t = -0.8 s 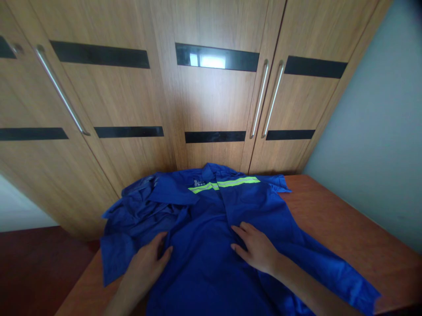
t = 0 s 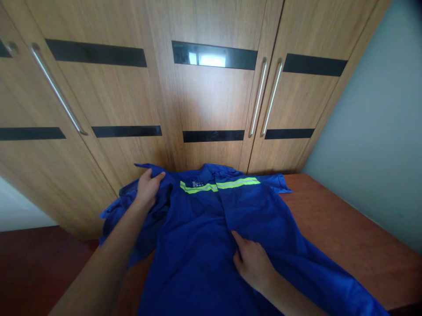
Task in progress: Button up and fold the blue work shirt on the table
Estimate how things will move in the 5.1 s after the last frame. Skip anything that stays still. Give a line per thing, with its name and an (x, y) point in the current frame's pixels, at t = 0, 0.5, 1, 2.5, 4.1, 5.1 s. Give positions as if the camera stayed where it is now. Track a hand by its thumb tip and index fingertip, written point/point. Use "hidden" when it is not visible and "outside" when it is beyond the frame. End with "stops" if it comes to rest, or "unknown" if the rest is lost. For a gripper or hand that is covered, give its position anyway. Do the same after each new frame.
blue work shirt with reflective stripe: (221, 237) (214, 240) (217, 242) (217, 218) (217, 225) (221, 224)
left hand: (166, 170)/(166, 174) (145, 193)/(136, 184) (206, 259)/(210, 232) (196, 160)/(195, 160) (177, 160)/(178, 164) (176, 170)/(175, 169)
right hand: (239, 252)/(232, 231) (228, 255)/(224, 232) (232, 216)/(232, 202) (239, 153)/(238, 151) (247, 170)/(248, 170) (271, 174)/(274, 168)

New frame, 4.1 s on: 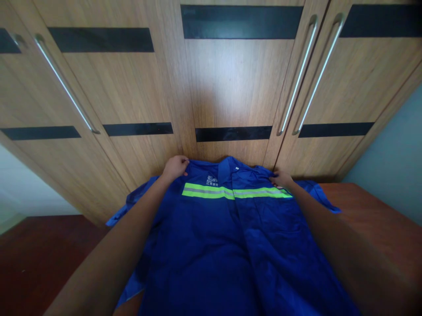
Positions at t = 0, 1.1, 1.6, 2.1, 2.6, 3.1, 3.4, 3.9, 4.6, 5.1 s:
blue work shirt with reflective stripe: (234, 241) (239, 241) (240, 243) (243, 246) (240, 244) (240, 242) (241, 244) (241, 240) (258, 290) (259, 289)
left hand: (189, 162)/(190, 165) (187, 173)/(187, 171) (170, 177)/(165, 177) (165, 176)/(158, 170) (160, 174)/(159, 161) (200, 176)/(204, 174) (192, 178)/(194, 172) (195, 170)/(196, 172) (173, 272)/(183, 267) (188, 266)/(210, 251)
right hand: (271, 174)/(272, 174) (303, 181)/(308, 174) unknown

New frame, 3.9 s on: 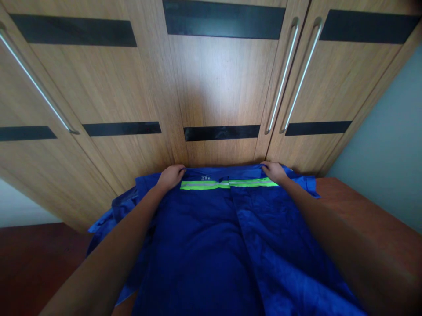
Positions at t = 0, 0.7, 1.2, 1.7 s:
blue work shirt with reflective stripe: (232, 239) (246, 286) (248, 284) (243, 275)
left hand: (185, 170)/(187, 173) (160, 278)/(171, 272) (178, 269)/(201, 253) (182, 243)/(196, 229)
right hand: (263, 166)/(259, 166) (343, 246)/(328, 238) (299, 266)/(285, 239) (292, 244)/(281, 225)

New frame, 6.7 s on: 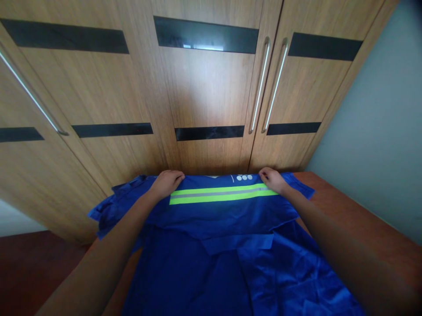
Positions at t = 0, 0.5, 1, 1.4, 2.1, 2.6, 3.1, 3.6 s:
blue work shirt with reflective stripe: (228, 246) (229, 247) (231, 260) (225, 254) (224, 246) (229, 254) (230, 250) (234, 251)
left hand: (185, 179)/(186, 182) (187, 218)/(186, 226) (167, 222)/(167, 219) (170, 201)/(174, 195) (169, 203)/(170, 193) (152, 193)/(157, 186) unknown
right hand: (260, 176)/(258, 177) (274, 198)/(273, 203) (282, 208)/(280, 206) (271, 188)/(265, 185) (272, 193)/(269, 186) (300, 193)/(301, 190) (297, 191)/(299, 188) (284, 181)/(286, 181)

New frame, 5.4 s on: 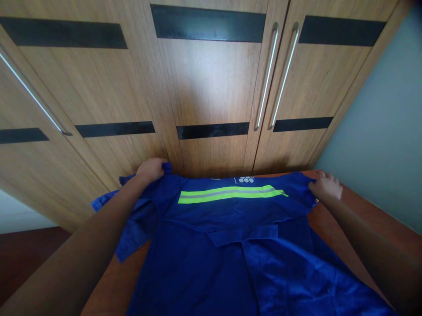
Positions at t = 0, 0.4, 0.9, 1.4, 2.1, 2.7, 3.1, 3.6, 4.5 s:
blue work shirt with reflective stripe: (234, 246) (233, 251) (230, 250) (243, 246) (232, 260) (234, 259) (233, 255) (231, 258) (234, 262)
crumpled blue garment: (132, 224) (132, 224) (132, 224) (132, 224) (132, 224) (132, 224) (132, 224) (132, 224) (130, 202)
left hand: (162, 168)/(166, 164) (161, 170)/(164, 170) (156, 174)/(158, 170) (152, 182)/(156, 175) (194, 203)/(199, 202) (181, 192)/(185, 190) (180, 184)/(182, 184) (176, 184)/(181, 182) (163, 197)/(160, 194)

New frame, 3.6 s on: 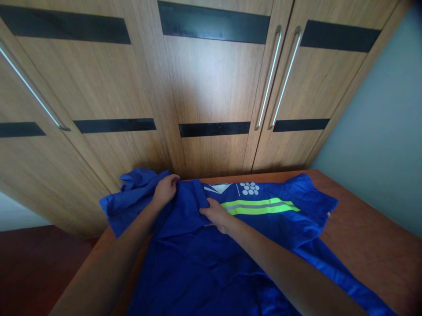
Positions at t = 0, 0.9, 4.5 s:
blue work shirt with reflective stripe: (232, 253) (235, 256) (248, 249)
crumpled blue garment: (131, 198) (133, 199) (123, 219)
left hand: (178, 181)/(183, 179) (165, 194)/(161, 191) (104, 209)/(106, 209)
right hand: (201, 212)/(197, 207) (210, 225)/(206, 219) (155, 218)/(155, 208)

